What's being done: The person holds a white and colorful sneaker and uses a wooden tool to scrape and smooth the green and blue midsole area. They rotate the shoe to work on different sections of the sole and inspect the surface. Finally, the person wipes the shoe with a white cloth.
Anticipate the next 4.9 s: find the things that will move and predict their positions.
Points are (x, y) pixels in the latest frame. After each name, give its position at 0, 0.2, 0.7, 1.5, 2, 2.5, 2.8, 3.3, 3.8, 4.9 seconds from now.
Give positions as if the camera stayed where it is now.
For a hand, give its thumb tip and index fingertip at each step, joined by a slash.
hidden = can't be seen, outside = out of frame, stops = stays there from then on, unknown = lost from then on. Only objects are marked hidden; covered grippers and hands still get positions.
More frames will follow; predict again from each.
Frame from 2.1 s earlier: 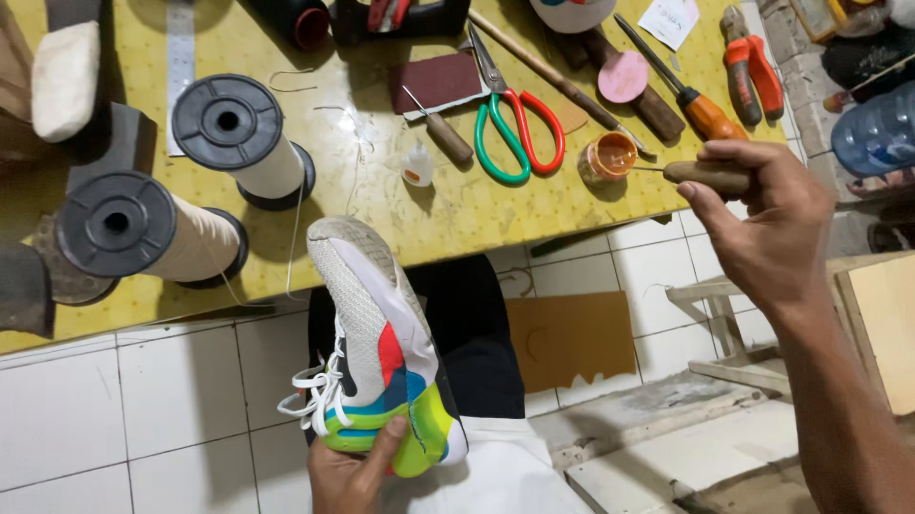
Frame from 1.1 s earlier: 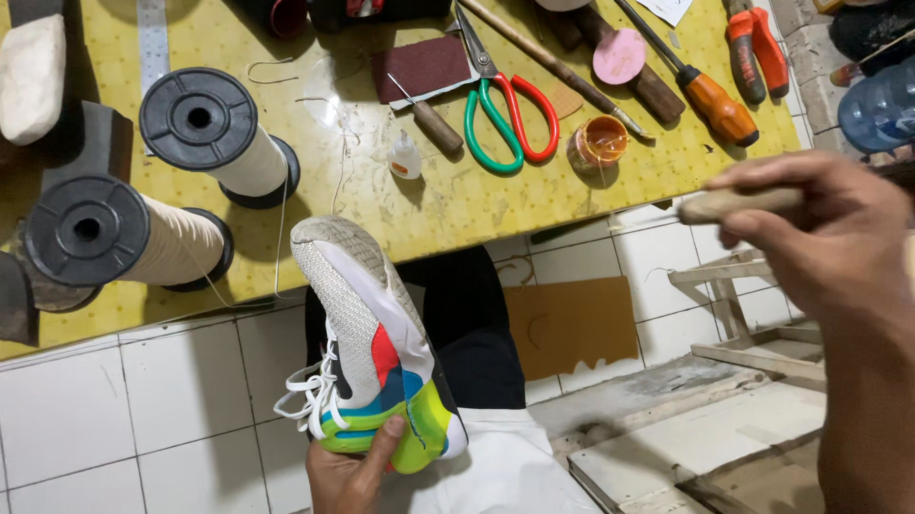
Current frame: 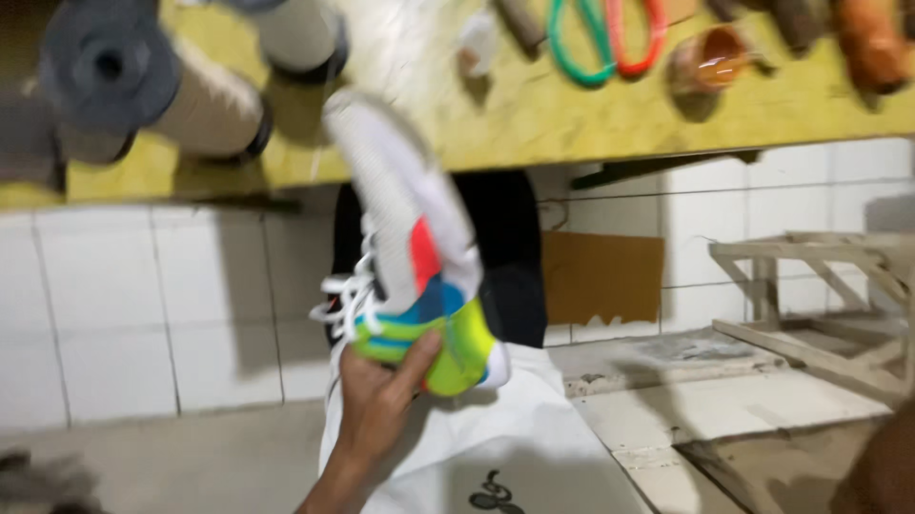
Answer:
white and multicolored sneaker: (412, 254) (420, 242) (449, 242) (429, 242) (430, 245) (429, 240) (431, 243) (440, 236) (430, 251) (439, 242)
wooden-handled awl: hidden hidden hidden (526, 306) (489, 300) (485, 295) (502, 276) (789, 196) (843, 81) hidden
left hand: (435, 345)/(433, 316) (447, 340)/(451, 325) (442, 352)/(453, 337) (411, 322)/(369, 352) (412, 325)/(373, 349) (408, 327)/(377, 342) (409, 328)/(374, 348) (416, 345)/(427, 322) (445, 354)/(451, 316) (467, 345)/(471, 309)

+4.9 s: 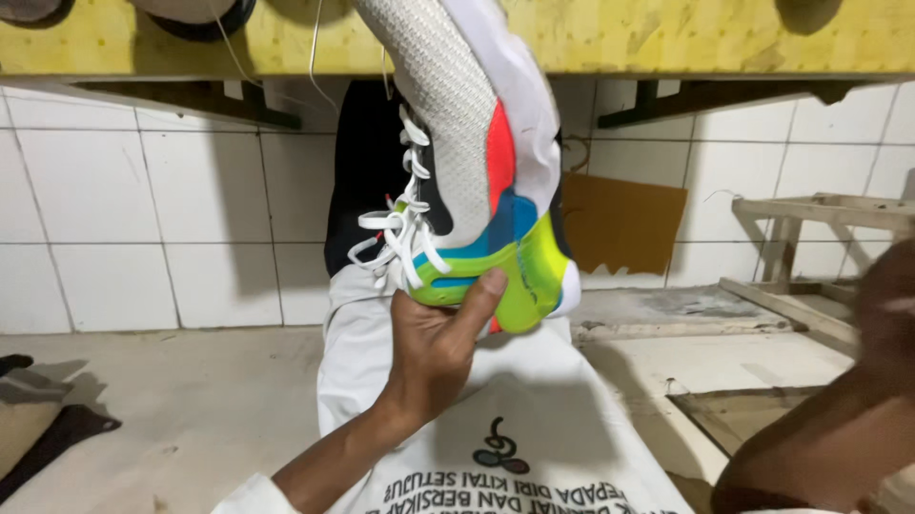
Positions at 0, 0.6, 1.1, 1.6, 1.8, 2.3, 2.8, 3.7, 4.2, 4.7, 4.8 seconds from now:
white and multicolored sneaker: (479, 160) (514, 166) (514, 168) (517, 171) (510, 173) (510, 177) (502, 169) (463, 168) (431, 187) (429, 194) (421, 200)
wooden-handled awl: hidden (625, 319) (615, 310) (616, 321) (611, 319) (621, 334) (612, 333) (717, 324) outside outside outside
left hand: (503, 283)/(509, 243) (549, 275)/(547, 235) (552, 277)/(550, 240) (548, 277)/(550, 244) (543, 275)/(542, 239) (539, 269)/(541, 245) (543, 270)/(537, 231) (519, 280)/(500, 232) (447, 287)/(443, 235) (432, 295)/(437, 253) (417, 304)/(427, 269)
right hand: (893, 271)/(908, 231) (616, 331)/(629, 304) (607, 324)/(620, 297) (606, 332)/(620, 307) (604, 331)/(617, 304) (608, 340)/(622, 315) (594, 340)/(615, 315) (699, 325)/(731, 307) outside outside outside

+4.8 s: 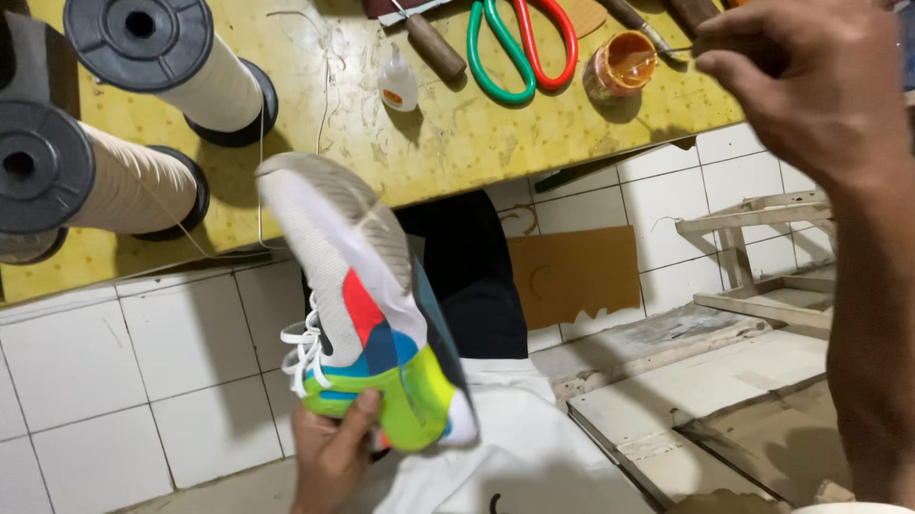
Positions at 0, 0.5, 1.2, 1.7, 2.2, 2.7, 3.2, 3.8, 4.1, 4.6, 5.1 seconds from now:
white and multicolored sneaker: (365, 307) (410, 362) (429, 391) (425, 397) stops
wooden-handled awl: (715, 47) (594, 206) (449, 395) (449, 399) (448, 398) (461, 388) (472, 380) (467, 387) (472, 387) (467, 393) (449, 410)
left hand: (378, 400)/(383, 365) (386, 404)/(389, 399) (416, 391)/(425, 397) (420, 395)/(405, 409) (419, 394)/(417, 406) (420, 399)/(434, 405) stops
right hand: (694, 62)/(703, 38) (638, 136)/(635, 129) (462, 419)/(441, 398) (460, 421)/(440, 403) (460, 416)/(441, 399) (467, 399)/(454, 393) (476, 388)/(468, 383) (473, 402)/(459, 386) (477, 398)/(464, 384) (471, 406)/(460, 391) (454, 427)/(439, 413)

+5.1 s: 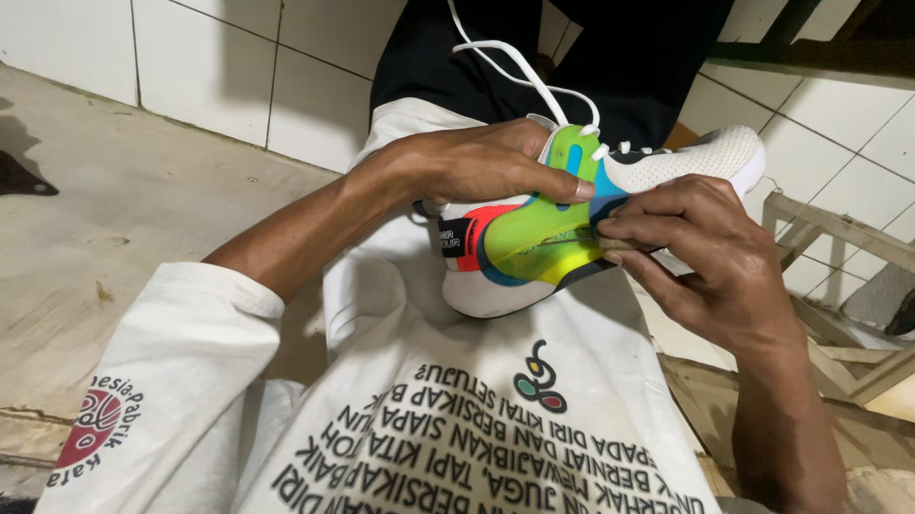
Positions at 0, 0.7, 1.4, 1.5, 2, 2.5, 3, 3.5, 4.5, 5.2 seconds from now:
white and multicolored sneaker: (593, 206) (588, 207) (591, 208) (589, 208) (594, 204) (596, 198) (602, 203) (605, 206) (616, 162) (615, 164)
wooden-handled awl: (618, 241) (601, 248) (615, 257) (609, 256) (610, 256) (657, 240) (654, 236) (665, 232) outside outside
left hand: (591, 204)/(589, 220) (590, 204)/(581, 221) (595, 206)/(568, 223) (595, 206)/(569, 221) (603, 201)/(565, 206) (601, 200)/(535, 192) (608, 206)/(529, 191) (611, 209)/(531, 202) (586, 185)/(583, 199) (593, 177)/(571, 207)
right hand: (605, 262)/(606, 236) (593, 266)/(594, 242) (608, 275)/(612, 253) (604, 274)/(606, 252) (608, 272)/(607, 249) (649, 260)/(654, 236) (647, 255)/(651, 232) (660, 253)/(662, 227) outside outside

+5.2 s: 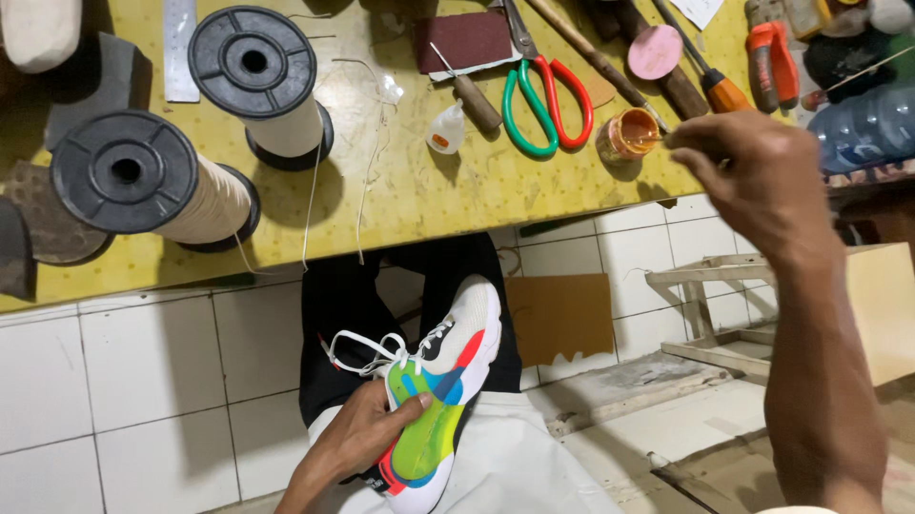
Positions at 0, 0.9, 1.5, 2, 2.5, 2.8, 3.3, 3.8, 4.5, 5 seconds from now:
white and multicolored sneaker: (440, 385) (432, 388) (438, 397) (438, 398) (438, 399) (438, 398) (434, 396) (428, 391) (425, 358) (395, 283)
wooden-handled awl: (681, 140) (566, 372) (480, 396) (473, 399) (477, 394) (483, 390) (478, 392) (482, 396) (614, 306) (559, 390)
left hand: (430, 403)/(435, 425) (421, 401)/(434, 409) (439, 407)/(391, 426) (439, 410)/(397, 428) (437, 410)/(394, 430) (436, 409)/(391, 426) (433, 404)/(386, 424) (418, 404)/(393, 425) (428, 449)/(440, 425) (428, 362)/(426, 337)
right hand: (677, 165)/(681, 142) (584, 394)/(568, 364) (488, 416)/(474, 397) (484, 416)/(469, 399) (487, 409)/(473, 395) (491, 402)/(479, 390) (486, 406)/(476, 394) (495, 409)/(488, 393) (625, 329)/(622, 298) (551, 405)/(559, 368)

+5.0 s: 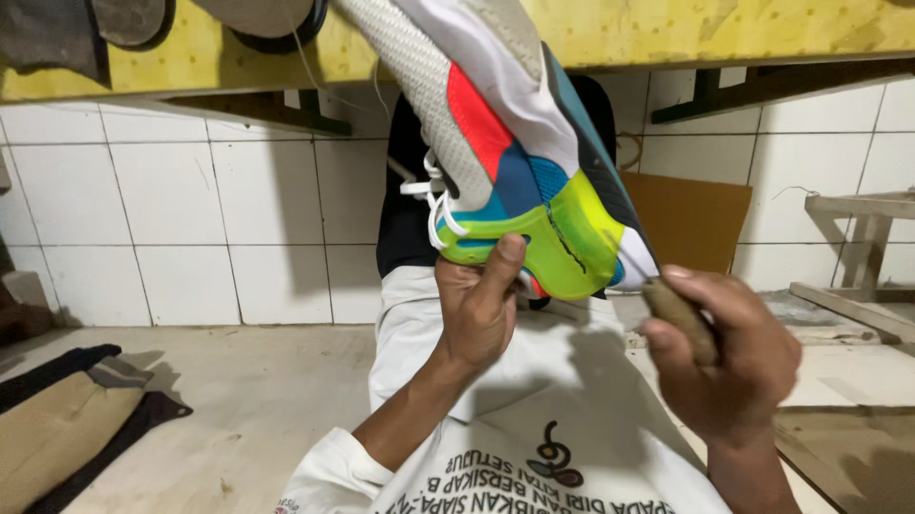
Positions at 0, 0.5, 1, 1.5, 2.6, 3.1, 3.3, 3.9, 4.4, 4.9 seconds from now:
white and multicolored sneaker: (493, 143) (501, 144) (504, 141) (503, 144) (526, 140) (501, 136) (503, 141) (523, 118) (525, 108) (527, 110)
wooden-handled awl: (675, 314) (633, 294) (625, 306) (652, 329) (723, 394) outside outside outside (803, 305) (780, 297)
left hand: (516, 246)/(519, 217) (525, 248)/(530, 216) (530, 245)/(533, 216) (527, 244)/(528, 202) (556, 243)/(559, 202) (536, 250)/(531, 209) (538, 253)/(527, 207) (580, 237)/(582, 187) (587, 233)/(583, 174) (585, 235)/(600, 218)
right hand: (658, 328)/(683, 287) (610, 300)/(633, 268) (597, 312)/(612, 278) (623, 337)/(641, 304) (685, 363)/(703, 336) outside outside outside (781, 330)/(817, 296) (753, 313)/(795, 286)

